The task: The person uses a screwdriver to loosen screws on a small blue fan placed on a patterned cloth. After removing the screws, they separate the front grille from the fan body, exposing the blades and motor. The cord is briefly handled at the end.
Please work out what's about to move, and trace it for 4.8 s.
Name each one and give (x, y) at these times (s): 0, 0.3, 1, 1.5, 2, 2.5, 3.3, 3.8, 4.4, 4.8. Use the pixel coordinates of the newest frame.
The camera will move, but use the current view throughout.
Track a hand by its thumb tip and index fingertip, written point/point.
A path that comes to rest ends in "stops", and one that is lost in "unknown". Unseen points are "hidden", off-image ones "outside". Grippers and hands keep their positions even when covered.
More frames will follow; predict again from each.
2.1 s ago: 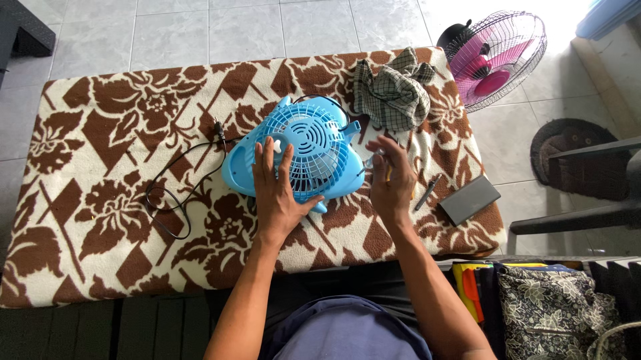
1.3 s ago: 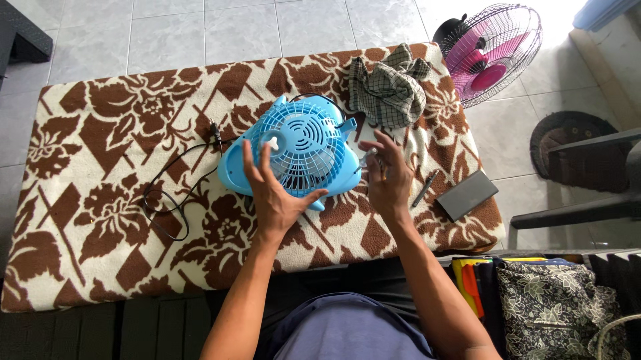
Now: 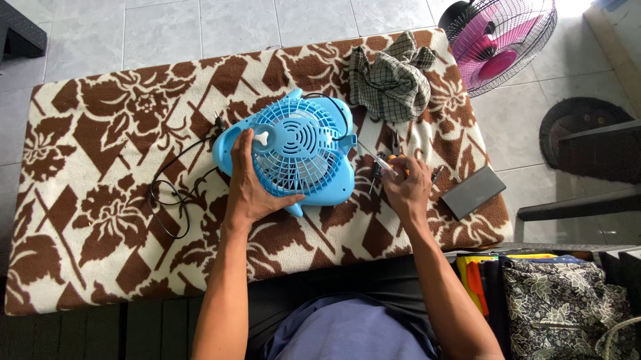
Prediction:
blue fan body with rear grille and white blades: (293, 150) (296, 151) (297, 155) (296, 153) (288, 160) (248, 180) (151, 168) (175, 153) (292, 103) (299, 108)
blue front fan grille: hidden hidden (336, 194) (336, 194) (336, 194) (336, 194) (336, 194) (336, 194) (282, 170) (266, 172)
clear-handled screwdriver: (380, 161) (364, 161) hidden hidden hidden hidden hidden hidden hidden (350, 176)
left hand: (302, 199)/(248, 132) (305, 199)/(250, 131) (315, 196)/(256, 140) (313, 190)/(249, 136) (305, 198)/(240, 143) (269, 226)/(195, 173) (161, 197)/(79, 161) (168, 206)/(89, 176) (253, 181)/(217, 176) (230, 176)/(198, 164)
right hand: (384, 170)/(395, 163) (369, 163)/(376, 153) (348, 144)/(347, 130) (351, 148)/(353, 123) (348, 156)/(355, 132) (297, 163)/(318, 145) (190, 131)/(204, 133) (221, 119)/(233, 118) (342, 77)/(330, 77) (350, 84)/(340, 84)

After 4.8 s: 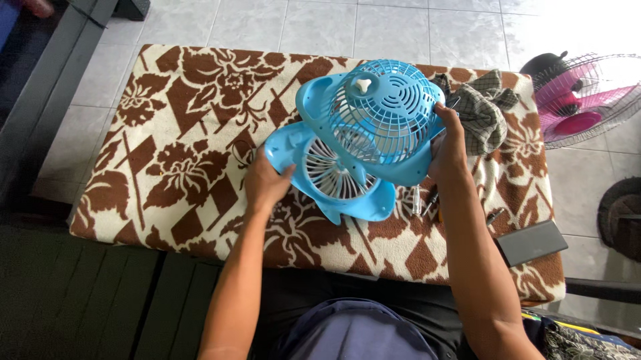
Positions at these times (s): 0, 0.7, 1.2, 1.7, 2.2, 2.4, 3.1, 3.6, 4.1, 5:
blue fan body with rear grille and white blades: (379, 118) (366, 117) (375, 100) (336, 162) (334, 156) (335, 155) (268, 74) (194, 119) (199, 136) (196, 142)
blue front fan grille: (333, 170) (203, 150) (176, 172) stops
black power cord with plug: (246, 155) (246, 155) (246, 155) (246, 155) (246, 155) (246, 155) (333, 118) (298, 148) (299, 156) (299, 156)
left hand: (294, 166)/(268, 146) (148, 182)/(149, 178) (270, 159)/(252, 146) (285, 161)/(299, 147) (268, 160)/(295, 150) (280, 163)/(293, 148) (248, 147)/(254, 133) (194, 152)/(166, 168) (218, 164)/(161, 173) (293, 189)/(292, 184)
right hand: (440, 106)/(424, 105) (422, 108)/(409, 108) (397, 120)/(438, 88) (358, 207)/(362, 200) (374, 187)/(367, 189) (368, 190)/(367, 191) (284, 142)/(339, 94) (208, 155)/(250, 141) (226, 143)/(233, 158) (359, 139)/(362, 142)

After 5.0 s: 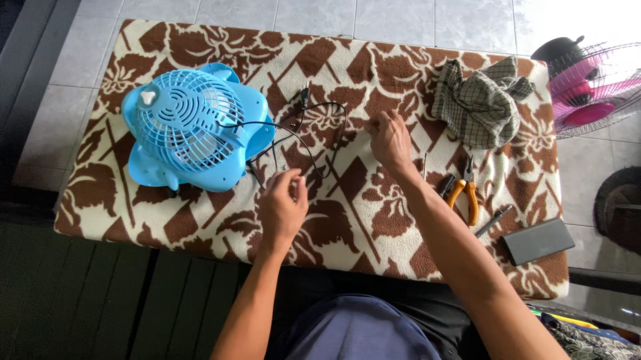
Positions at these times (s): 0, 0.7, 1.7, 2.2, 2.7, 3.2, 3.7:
left hand: (299, 176)/(297, 171) (299, 176)/(301, 177) (319, 196)/(321, 193) (343, 238)/(341, 237) (344, 241)/(341, 237) (422, 213)/(421, 208) (458, 225)/(458, 217)
right hand: (367, 122)/(370, 125) (335, 109)/(330, 113) (324, 113)/(321, 108) (427, 162)/(422, 158) (415, 175)/(407, 176) (425, 204)/(412, 204) (448, 217)/(437, 210)

